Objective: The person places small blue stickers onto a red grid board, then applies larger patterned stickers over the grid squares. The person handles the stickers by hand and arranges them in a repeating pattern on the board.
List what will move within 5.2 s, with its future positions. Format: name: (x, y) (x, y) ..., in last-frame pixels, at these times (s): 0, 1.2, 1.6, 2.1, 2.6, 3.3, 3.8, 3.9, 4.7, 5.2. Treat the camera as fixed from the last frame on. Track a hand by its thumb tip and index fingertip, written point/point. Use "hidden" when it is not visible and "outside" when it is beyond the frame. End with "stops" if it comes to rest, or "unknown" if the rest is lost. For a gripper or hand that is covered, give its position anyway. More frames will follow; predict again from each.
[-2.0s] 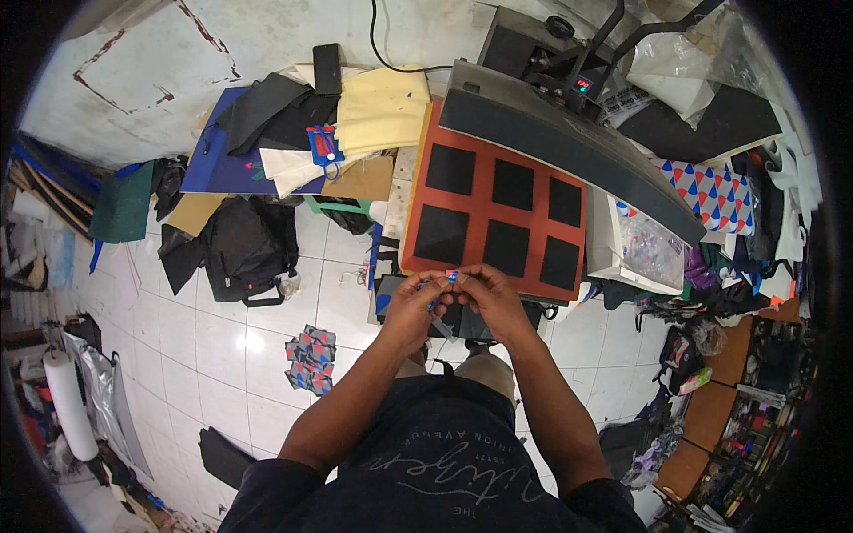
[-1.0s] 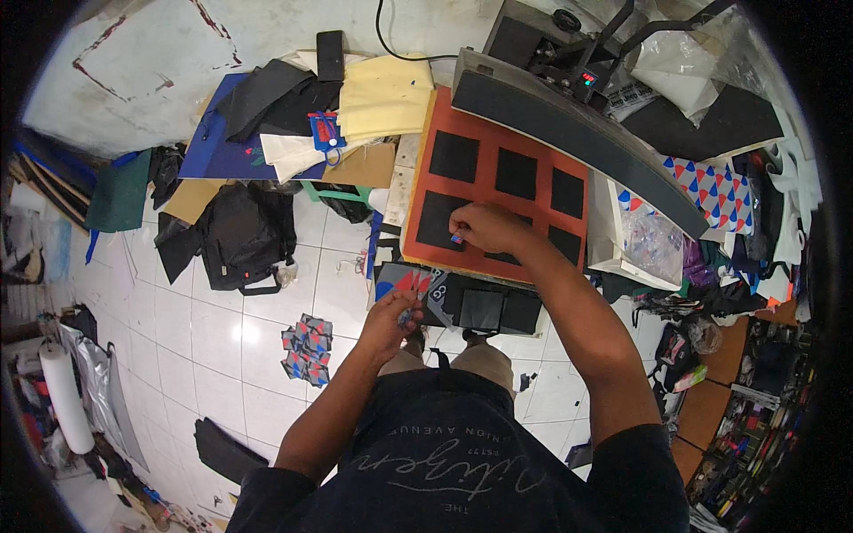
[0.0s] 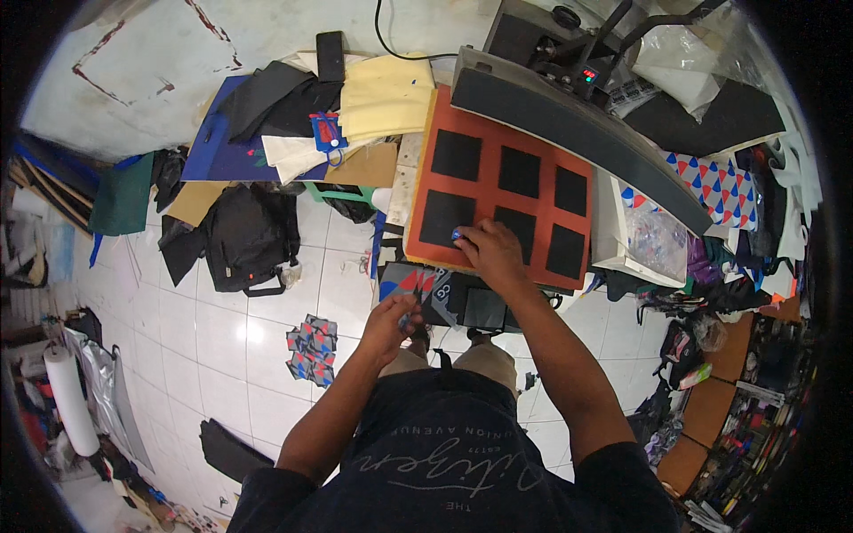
right hand: (461, 245)/(465, 232) (461, 245)/(465, 231) (484, 238)/(488, 227) (463, 245)/(468, 233) (464, 244)/(467, 232) (466, 241)/(470, 228) (474, 246)/(478, 234) (468, 245)/(472, 234) (459, 244)/(464, 234) (460, 243)/(465, 233)

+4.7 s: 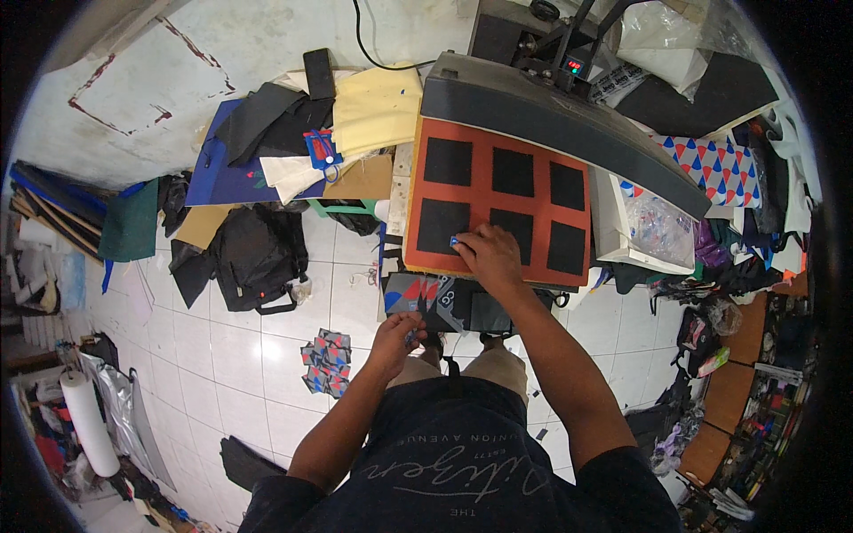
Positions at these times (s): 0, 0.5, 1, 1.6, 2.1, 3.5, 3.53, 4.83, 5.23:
right hand: (458, 250)/(462, 239) (459, 249)/(463, 238) (483, 241)/(486, 233) (471, 249)/(467, 234) (470, 250)/(466, 236) (461, 246)/(463, 235) (460, 246)/(462, 235) (471, 250)/(474, 232) (461, 257)/(466, 234)

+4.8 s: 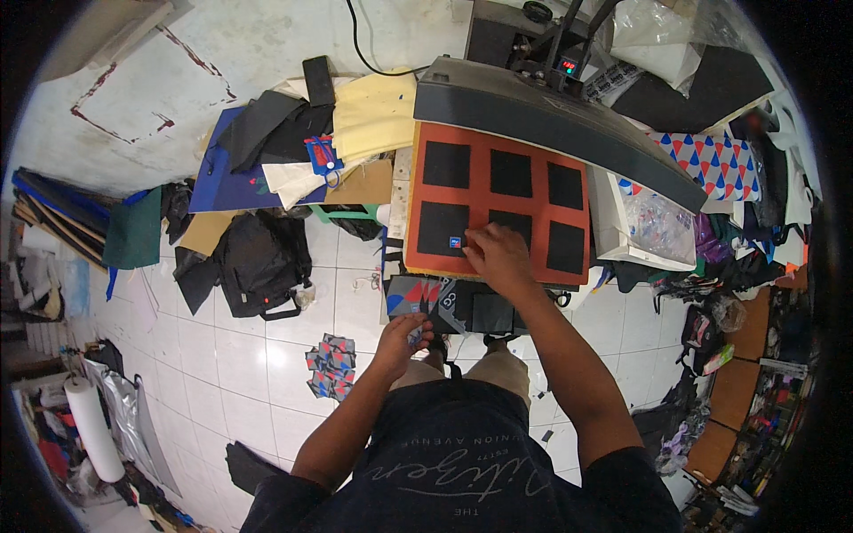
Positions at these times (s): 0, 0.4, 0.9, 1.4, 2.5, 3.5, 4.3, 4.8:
left hand: (417, 317)/(424, 317) (416, 319)/(421, 318) (416, 319)/(421, 318) (417, 316)/(422, 315) (416, 317)/(422, 315) (414, 321)/(419, 320) (414, 319)/(418, 320) (445, 252)/(448, 248)

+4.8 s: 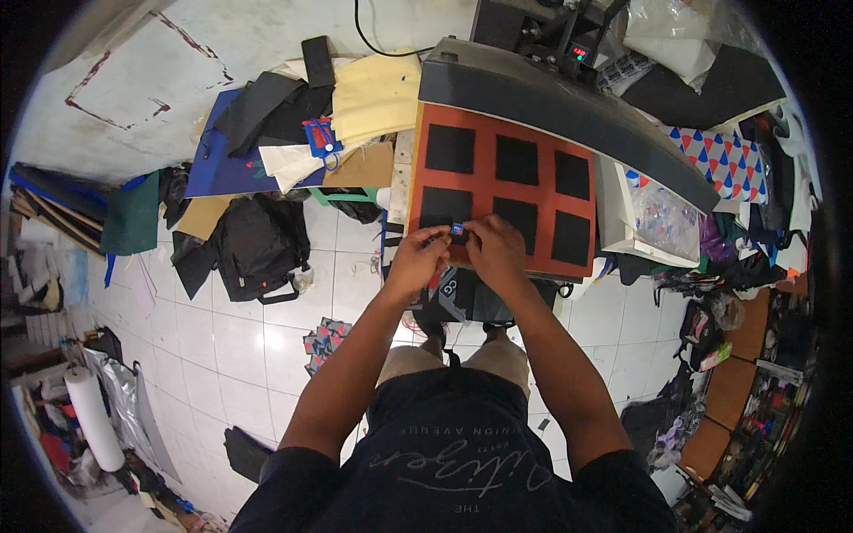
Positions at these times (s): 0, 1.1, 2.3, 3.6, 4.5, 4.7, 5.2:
small blue logo sticker: hidden hidden hidden hidden (485, 302) (482, 304) (500, 283)
bunch of small stickers: hidden hidden (425, 281) (459, 323) (469, 315) (466, 317) (445, 319)
left hand: (447, 240)/(450, 235) (452, 244)/(455, 236) (420, 263)/(438, 261) (477, 319)/(475, 310) (471, 302)/(471, 297) (469, 303)/(470, 297) (464, 315)/(464, 307)
right hand: (473, 239)/(470, 227) (473, 240)/(469, 225) (493, 264)/(492, 256) (494, 326)/(490, 316) (494, 309)/(494, 295) (493, 304)/(493, 296) (505, 282)/(506, 279)

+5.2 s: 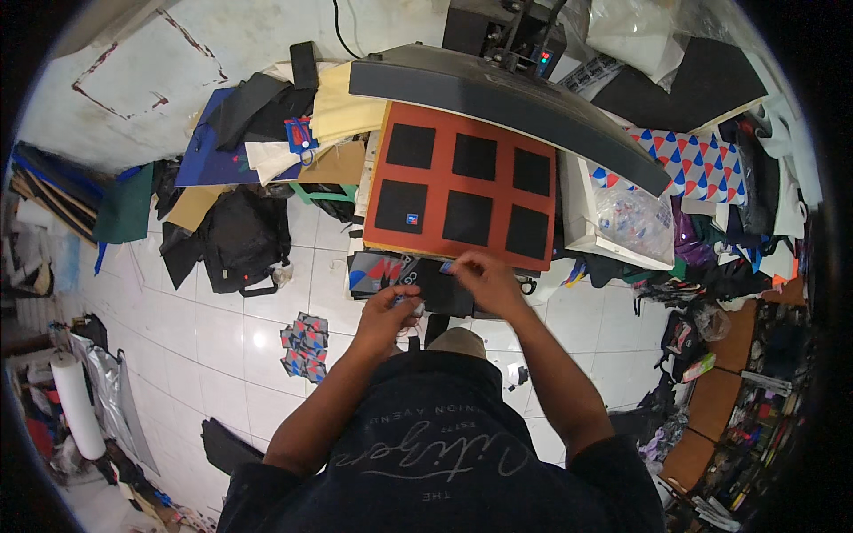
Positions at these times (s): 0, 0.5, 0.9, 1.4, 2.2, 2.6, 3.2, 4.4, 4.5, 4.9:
small blue logo sticker: (448, 268) (478, 232) stops
bunch of small stickers: (397, 302) (385, 313) (385, 309) (383, 310) (382, 310) (383, 311) (415, 298) (453, 310) stops
left hand: (415, 300)/(417, 293) (398, 308)/(399, 302) (398, 303)/(400, 299) (396, 305)/(398, 300) (394, 305)/(396, 301) (393, 304)/(396, 301) (427, 289)/(431, 283) (456, 292)/(458, 291) (456, 291)/(458, 290) (459, 298)/(458, 295)
right hand: (457, 270)/(459, 268) (486, 231)/(489, 232) (486, 233)/(492, 232) (487, 236)/(493, 234) (488, 233)/(492, 229) (504, 230)/(508, 227) (456, 290)/(457, 283) (479, 303)/(481, 296) (479, 302)/(480, 297) (477, 303)/(474, 300)

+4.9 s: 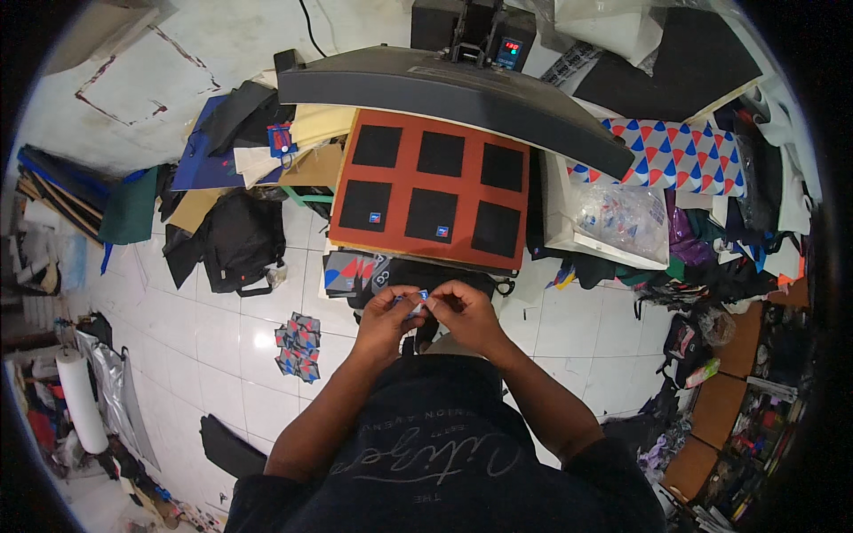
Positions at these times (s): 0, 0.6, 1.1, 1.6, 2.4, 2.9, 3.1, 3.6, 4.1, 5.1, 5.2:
small blue logo sticker: (424, 294) (492, 252) (503, 242) stops
bunch of small stickers: (414, 310) (405, 321) (386, 327) (389, 325) (389, 327) (389, 327) (390, 326) (390, 325) (395, 318) (402, 307) (401, 307)
left hand: (415, 297)/(416, 293) (412, 310)/(412, 306) (394, 319)/(392, 315) (398, 318)/(396, 314) (397, 320)/(396, 316) (397, 318)/(397, 315) (399, 318)/(398, 315) (398, 317)/(397, 314) (399, 311)/(399, 303) (410, 295)/(410, 288) (410, 295)/(410, 287)
right hand: (432, 302)/(431, 299) (499, 255)/(502, 255) (510, 243)/(515, 240) (509, 245)/(512, 241) (509, 244)/(512, 240) (507, 244)/(512, 240) (508, 244)/(513, 240) (509, 241)/(514, 236) (508, 242)/(510, 240) (430, 302)/(429, 295) (429, 301)/(428, 295)

